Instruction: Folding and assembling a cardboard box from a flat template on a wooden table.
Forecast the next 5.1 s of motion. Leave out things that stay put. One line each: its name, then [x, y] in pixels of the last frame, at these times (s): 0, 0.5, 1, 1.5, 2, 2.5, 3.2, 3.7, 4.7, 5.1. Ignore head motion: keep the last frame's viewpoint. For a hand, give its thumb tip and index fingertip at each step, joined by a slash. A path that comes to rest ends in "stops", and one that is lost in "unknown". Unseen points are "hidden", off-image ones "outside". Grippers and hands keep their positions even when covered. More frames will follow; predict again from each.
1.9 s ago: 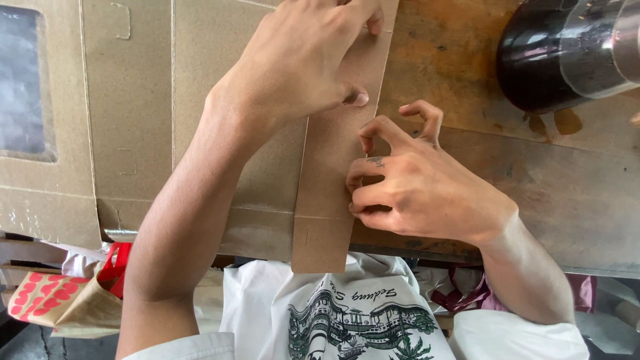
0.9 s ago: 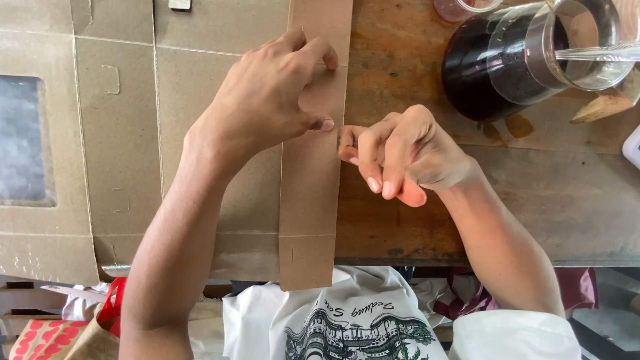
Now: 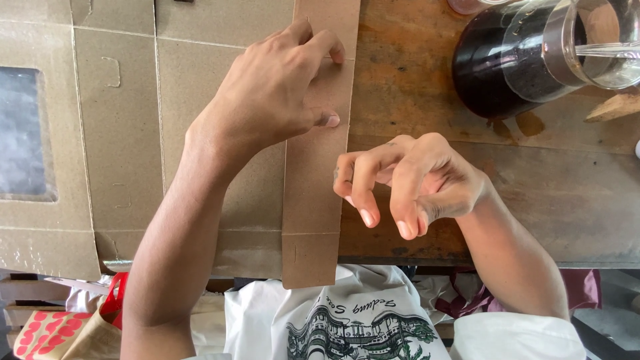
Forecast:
brown cardboard box template with window: [120, 132] [123, 133] [122, 138] [126, 137] [125, 139] [123, 138] [122, 145] [124, 146] [135, 154] [136, 149]
left hand: [335, 124]/[329, 68] [326, 66]/[299, 59] [358, 28]/[314, 71] [367, 96]/outside [365, 86]/outside [369, 75]/[380, 27] [359, 74]/[376, 57] [370, 86]/[372, 68] [396, 136]/[373, 76] [402, 140]/[377, 68]
right hand: [421, 221]/[407, 234] [347, 142]/[350, 159] [369, 104]/[375, 44] [391, 91]/[402, 12] [399, 88]/[404, 40] [399, 64]/[405, 16] outside/[355, 283] [366, 298]/[357, 291] [382, 236]/[389, 205] [358, 243]/[382, 199]

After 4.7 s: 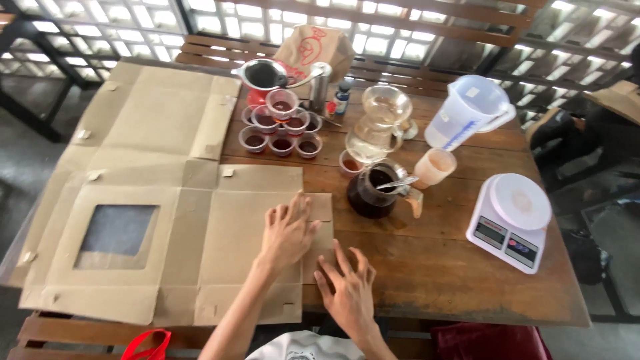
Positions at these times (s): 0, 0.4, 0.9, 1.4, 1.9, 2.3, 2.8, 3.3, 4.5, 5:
brown cardboard box template with window: [186, 237] [185, 237] [183, 236] [188, 234] [188, 232] [189, 230] [192, 220] [195, 219] [195, 221] [195, 225]
left hand: [319, 222]/[309, 198] [328, 229]/[311, 196] [295, 221]/[293, 193] [250, 337]/[256, 299] [248, 301]/[251, 285] [249, 268]/[245, 259] [253, 274]/[250, 256] [270, 279]/[253, 255] [274, 280]/[252, 257] [206, 279]/[207, 270]
right hand: [315, 275]/[319, 259] [301, 279]/[315, 256] [303, 282]/[331, 248] [330, 303]/[333, 271] [296, 310]/[313, 283] [299, 281]/[300, 271] [288, 307]/[298, 295] [277, 288]/[281, 272] [275, 284]/[293, 248] [276, 283]/[282, 253]

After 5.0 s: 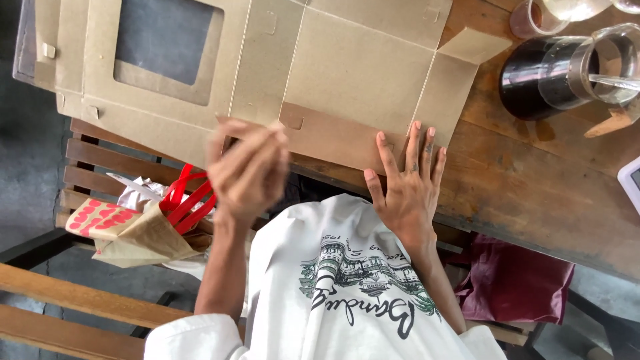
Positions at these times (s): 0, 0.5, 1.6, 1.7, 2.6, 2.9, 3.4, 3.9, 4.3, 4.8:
brown cardboard box template with window: [266, 58] [264, 69] [266, 68] [264, 67] [264, 70] stops
left hand: [290, 152]/[293, 142] [266, 171]/[263, 167] [309, 155]/[308, 160] [301, 151]/[298, 157] [300, 150]/[307, 147] [289, 150]/[300, 148] [299, 149]/[304, 149] [366, 165]/[364, 159] [382, 173]/[394, 143] [382, 175]/[398, 142]
right hand: [366, 171]/[380, 134] [364, 171]/[379, 134] [374, 166]/[380, 134] [375, 166]/[380, 134] [373, 166]/[381, 136] [372, 167]/[380, 136] [376, 164]/[380, 144] [386, 155]/[382, 143] [382, 156]/[384, 149] [382, 157]/[385, 150]

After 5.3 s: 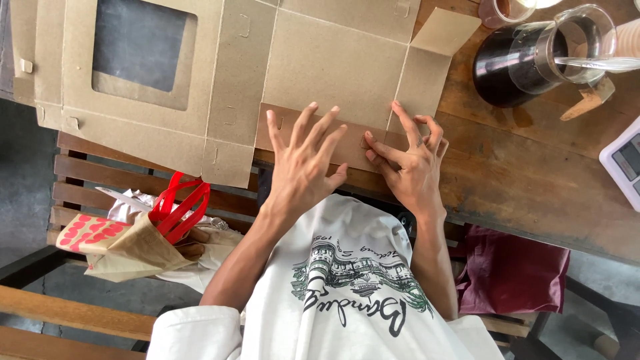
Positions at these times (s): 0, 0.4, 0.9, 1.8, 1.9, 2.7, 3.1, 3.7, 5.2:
left hand: [340, 164]/[345, 128] [317, 160]/[314, 123] [300, 161]/[270, 97] [264, 151]/[224, 90] [265, 151]/[224, 89] [348, 166]/[338, 123] [371, 173]/[377, 129] [336, 168]/[332, 119] [375, 180]/[384, 164]
right hand: [366, 151]/[365, 137] [368, 152]/[365, 139] [367, 152]/[365, 142] [368, 151]/[366, 141] [368, 151]/[366, 141] [368, 152]/[369, 136] [367, 153]/[370, 145] [368, 154]/[367, 140] [426, 42]/[460, 6]

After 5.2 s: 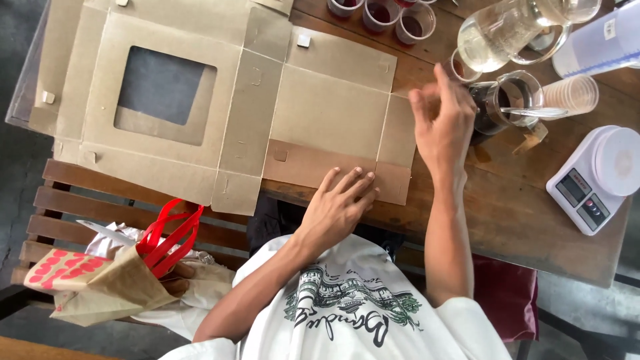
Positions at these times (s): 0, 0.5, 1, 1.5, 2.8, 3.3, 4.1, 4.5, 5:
left hand: [368, 206]/[375, 192] [374, 192]/[371, 186] [353, 153]/[363, 141] [302, 50]/[306, 29] [288, 68]/[299, 38] [294, 102]/[300, 94] [326, 103]/[343, 93] [320, 97]/[328, 93] [274, 87]/[287, 82]
right hand: [407, 93]/[431, 70] [391, 78]/[394, 86] [390, 84]/[400, 57] [382, 85]/[395, 58] [393, 80]/[392, 93] [370, 118]/[378, 105] [357, 92]/[364, 93] [363, 91]/[373, 96] [377, 94]/[383, 96]

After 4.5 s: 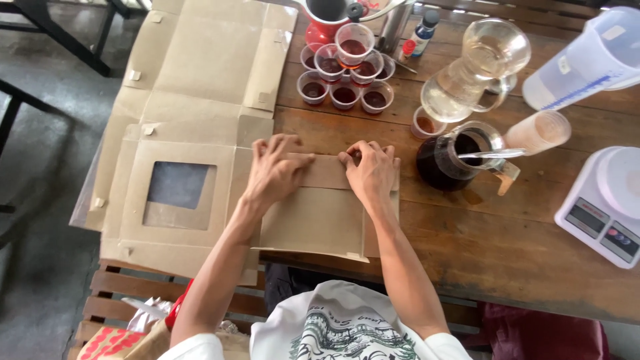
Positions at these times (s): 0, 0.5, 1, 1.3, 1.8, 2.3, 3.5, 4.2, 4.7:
left hand: [302, 167]/[309, 163] [264, 165]/[274, 159] [283, 171]/[278, 155] [268, 174]/[265, 169] [335, 266]/[331, 257] [349, 243]/[331, 218] [349, 209]/[322, 168] [332, 215]/[320, 171] [341, 201]/[320, 170]
right hand: [340, 156]/[350, 158] [354, 156]/[360, 156] [358, 158]/[361, 158] [358, 155]/[362, 157] [360, 153]/[363, 155] [341, 163]/[353, 137] [324, 161]/[311, 158] [301, 167]/[306, 158] [341, 162]/[343, 154]

